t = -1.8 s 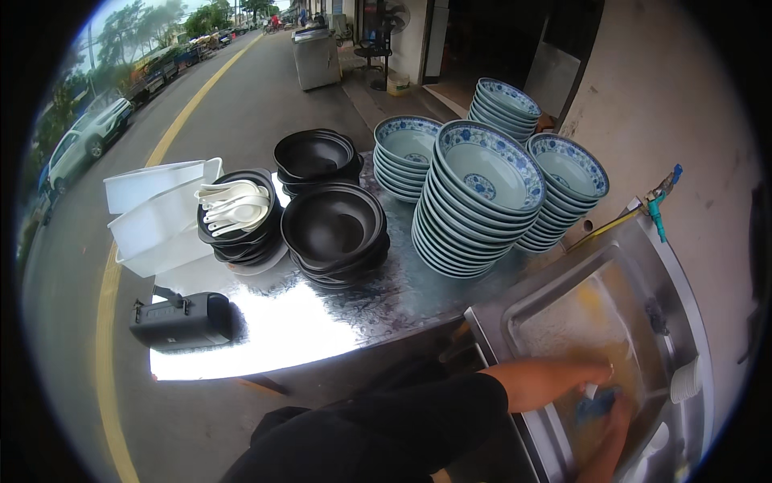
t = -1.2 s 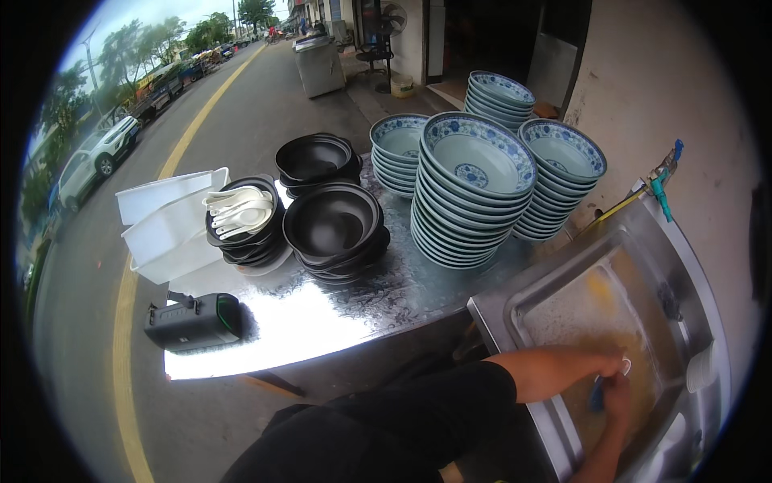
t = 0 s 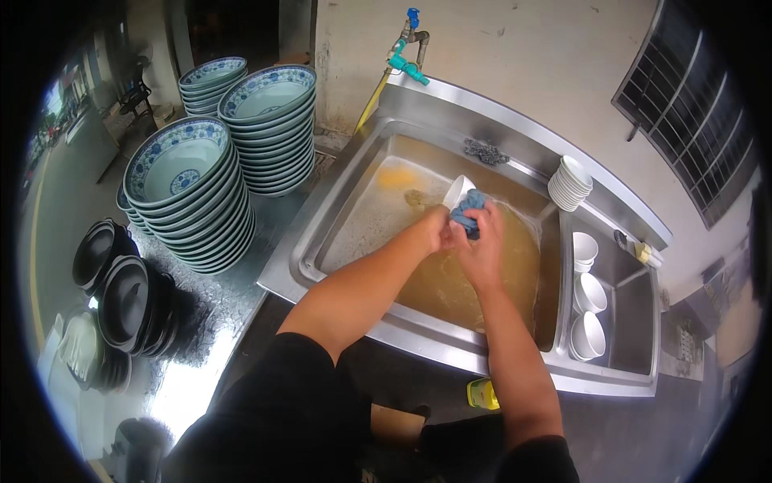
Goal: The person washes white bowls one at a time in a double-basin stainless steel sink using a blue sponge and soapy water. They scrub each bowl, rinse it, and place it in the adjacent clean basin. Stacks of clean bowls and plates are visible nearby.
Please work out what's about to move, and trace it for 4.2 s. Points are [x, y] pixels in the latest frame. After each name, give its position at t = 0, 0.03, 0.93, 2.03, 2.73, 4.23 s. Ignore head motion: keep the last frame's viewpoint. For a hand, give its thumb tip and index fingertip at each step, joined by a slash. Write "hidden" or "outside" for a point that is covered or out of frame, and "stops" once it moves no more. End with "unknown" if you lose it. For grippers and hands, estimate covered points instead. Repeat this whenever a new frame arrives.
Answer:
blue dishcloth: [468, 211] [465, 210] [499, 211] [477, 211] [477, 280] [461, 256]
small white bowl: [458, 196] [466, 197] [471, 221] [467, 236] [468, 267] [490, 212]
left hand: [455, 207]/[467, 210] [464, 207]/[475, 211] [455, 191]/[464, 205] [472, 217]/[478, 220] [466, 269]/[461, 271] [454, 252]/[460, 247]
right hand: [458, 223]/[468, 217] [456, 220]/[468, 212] [488, 206]/[498, 209] [485, 208]/[481, 201] [467, 256]/[469, 262] [510, 215]/[507, 221]

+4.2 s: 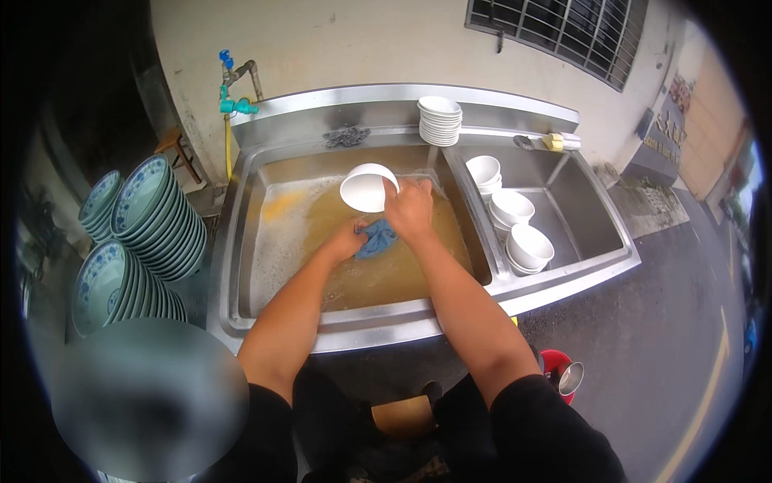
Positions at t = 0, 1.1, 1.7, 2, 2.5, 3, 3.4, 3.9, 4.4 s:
blue dishcloth: [376, 238] [349, 251] [376, 262] [397, 251] [388, 237] [389, 238] [389, 233] [367, 244] [384, 226]
small white bowl: [368, 188] [508, 201] [516, 202] stops
small white saucer: hidden hidden [371, 216] [364, 233] [373, 221] [346, 207] [372, 219] [336, 207] [364, 214]
left hand: [367, 238]/[371, 231] [344, 269]/[341, 265] [362, 221]/[360, 220] [356, 232]/[356, 220] [363, 234]/[372, 211] [328, 202]/[328, 190] [359, 213]/[366, 200] [319, 195]/[330, 196] [361, 181]/[382, 189]
right hand: [388, 180]/[393, 187] [522, 193]/[532, 196] [354, 252]/[363, 229] [384, 223]/[394, 215] [390, 226]/[395, 215] [379, 219]/[383, 212] [382, 215]/[390, 206] [359, 215]/[361, 209] [372, 183]/[378, 175]

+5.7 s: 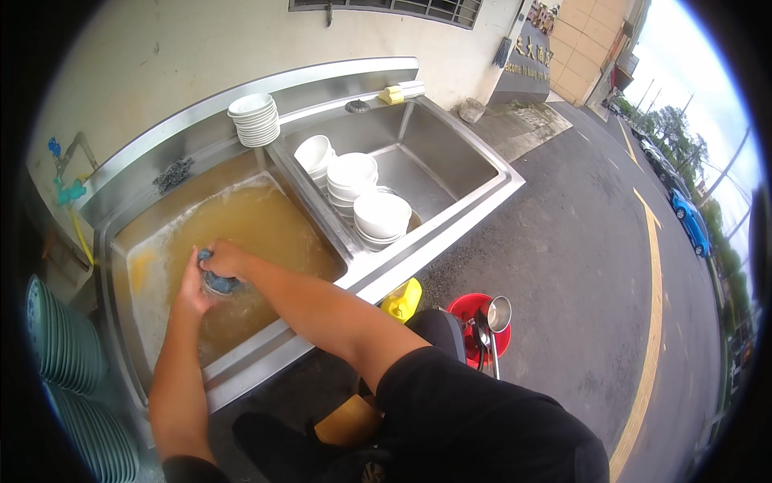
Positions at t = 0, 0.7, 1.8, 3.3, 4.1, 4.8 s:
blue dishcloth: [217, 278] [254, 263] [233, 279] hidden [253, 263] [222, 259]
small white saucer: [207, 280] [188, 230] [240, 105] stops
left hand: [200, 247]/[222, 251] [190, 239]/[190, 233] [219, 298]/[219, 295] [258, 289]/[255, 285] [261, 297]/[255, 286] [217, 272]/[222, 269]
right hand: [204, 267]/[209, 263] [217, 232]/[227, 234] [261, 97]/[257, 113] [298, 239]/[302, 234] [290, 274]/[291, 266] [218, 233]/[223, 243]

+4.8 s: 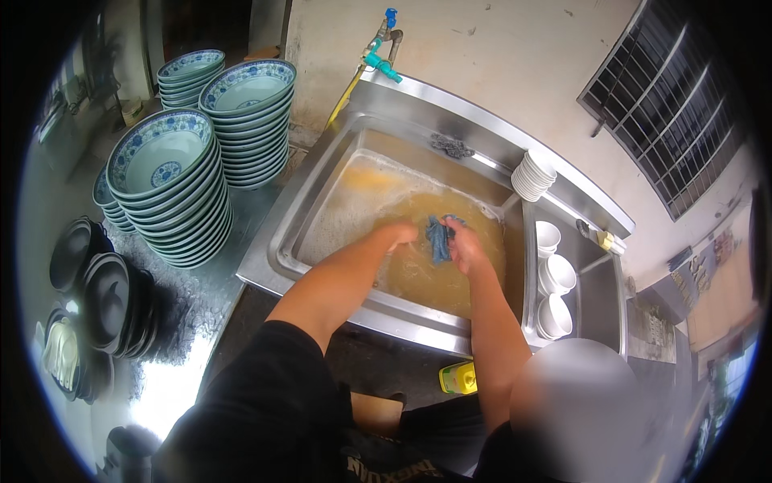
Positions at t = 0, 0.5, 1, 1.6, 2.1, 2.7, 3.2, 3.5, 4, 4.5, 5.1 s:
blue dishcloth: [439, 238] [429, 256] [427, 241] [461, 222] [440, 251] [448, 253] [453, 253] [445, 260] [440, 213] [459, 215] [456, 223]
small white bowl: hidden [441, 228] [409, 191] [444, 230] [438, 209] [434, 246] [445, 217] [441, 209] [417, 187] [428, 203] [427, 202]
left hand: [414, 237]/[417, 238] [423, 219]/[438, 202] [398, 198]/[402, 198] [441, 231]/[446, 235] [435, 211]/[435, 211] [436, 228]/[445, 226] [434, 217]/[434, 224] [432, 191]/[431, 183] [418, 195]/[422, 196] [435, 215]/[438, 218] [436, 218]/[430, 225]
right hand: [447, 218]/[445, 228] [424, 247]/[426, 247] [424, 244]/[427, 233] [457, 209]/[463, 202] [464, 200]/[441, 208] [439, 236]/[444, 234] [459, 213]/[467, 222] [436, 243]/[454, 223] [436, 215]/[442, 208] [458, 204]/[464, 202] [452, 205]/[457, 212]

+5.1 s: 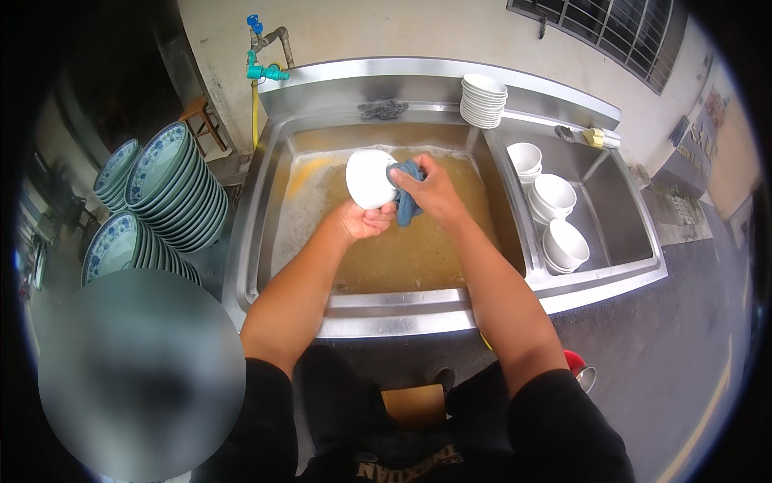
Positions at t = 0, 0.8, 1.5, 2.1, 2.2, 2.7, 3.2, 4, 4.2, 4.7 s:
blue dishcloth: [405, 190] [403, 181] [425, 225] [437, 230] [430, 222] [405, 236] [422, 256] [445, 265] [435, 260] [409, 248]
small white bowl: [372, 179] [398, 198] [395, 190] [409, 189] [412, 170] [419, 154] [559, 167] [519, 150] [523, 150] [526, 149]
left hand: [389, 191]/[386, 201] [398, 200]/[399, 202] [375, 191]/[375, 178] [403, 211]/[404, 210] [422, 208]/[424, 208] [406, 241]/[398, 236] [440, 251]/[431, 255] [447, 271]/[445, 261] [427, 267]/[425, 265] [420, 243]/[425, 237]
right hand: [394, 172]/[408, 175] [399, 164]/[408, 156] [400, 195]/[402, 183] [424, 189]/[431, 194] [427, 169]/[433, 172] [445, 147]/[454, 145] [574, 169]/[575, 175] [535, 146]/[538, 159] [532, 145]/[541, 147] [483, 161]/[490, 147]

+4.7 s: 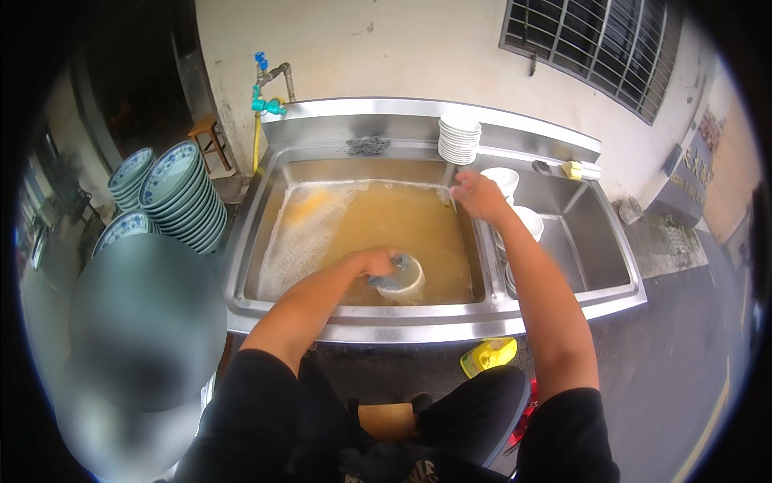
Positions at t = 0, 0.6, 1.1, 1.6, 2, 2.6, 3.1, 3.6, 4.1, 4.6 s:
blue dishcloth: [386, 273] [356, 217] [345, 195] [319, 222] [333, 223] [330, 212] [391, 227] [392, 231] [387, 226] [377, 234]
small white bowl: [399, 272] [342, 209] [324, 199] [304, 214] [313, 214] [327, 216] [302, 246] stops
small white bowl: [402, 287] [378, 205] [391, 199] [383, 233] [393, 235] [378, 248] [376, 264] [386, 259] [388, 250] [381, 245]
left hand: [395, 269]/[401, 263] [359, 211]/[358, 204] [339, 197]/[329, 180] [315, 217]/[311, 213] [330, 222]/[323, 215] [330, 213]/[320, 196] [382, 232]/[391, 199] [383, 233]/[378, 212] [384, 235]/[384, 240] [374, 234]/[381, 234]
right hand: [453, 193]/[462, 180] [375, 213]/[391, 194] [396, 194]/[416, 188] [397, 228]/[398, 223] [403, 229]/[404, 223] [394, 242]/[394, 234] [384, 256]/[383, 241] [393, 246]/[393, 229] [398, 236]/[401, 220] [382, 246]/[387, 233]

